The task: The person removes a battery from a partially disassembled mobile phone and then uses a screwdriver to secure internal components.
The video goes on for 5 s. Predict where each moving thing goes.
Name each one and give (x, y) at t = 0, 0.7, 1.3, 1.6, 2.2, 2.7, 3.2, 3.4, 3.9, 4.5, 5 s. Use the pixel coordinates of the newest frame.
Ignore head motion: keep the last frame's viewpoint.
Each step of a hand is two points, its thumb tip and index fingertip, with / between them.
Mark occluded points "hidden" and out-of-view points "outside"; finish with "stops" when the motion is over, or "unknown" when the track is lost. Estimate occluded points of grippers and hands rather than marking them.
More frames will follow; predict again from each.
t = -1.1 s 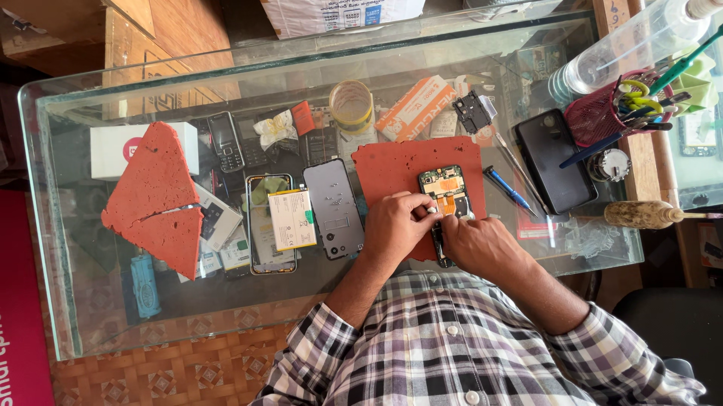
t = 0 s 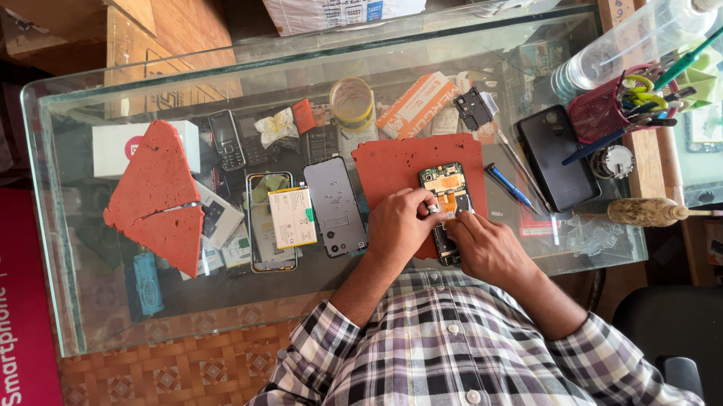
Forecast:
small scrap of adhesive tape: (435, 209) (484, 237) (464, 232) (456, 228) (453, 227) (456, 237) (458, 245) (499, 228) (627, 176) (587, 214) (611, 171)
left hand: (447, 214)/(430, 205) (445, 214)/(431, 205) (454, 236)/(459, 227) (450, 226)/(457, 225) (446, 231)/(453, 238) (456, 248)/(460, 251) (449, 251)/(469, 262) (433, 231)/(450, 231) (414, 213)/(433, 217) (408, 210)/(427, 211) (406, 208)/(424, 210)
right hand: (457, 240)/(452, 228) (494, 236)/(485, 238) (471, 231)/(466, 229) (463, 237)/(460, 228) (456, 246)/(456, 224) (465, 247)/(459, 237) (481, 247)/(470, 237) (544, 225)/(538, 231) (636, 193)/(623, 192) (610, 198)/(594, 215) (619, 194)/(612, 180)

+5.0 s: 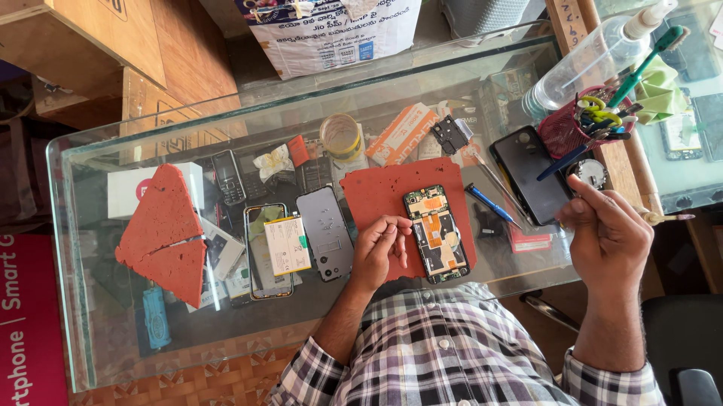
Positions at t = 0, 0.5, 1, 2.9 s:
small scrap of adhesive tape: (571, 177) (592, 185) (614, 206) hidden
left hand: (392, 225)/(409, 226) (392, 225)/(409, 225) (392, 223)/(408, 224) (401, 225)/(399, 207)
right hand: (580, 198)/(573, 185) (597, 193)/(603, 186) (617, 192)/(608, 208) unknown

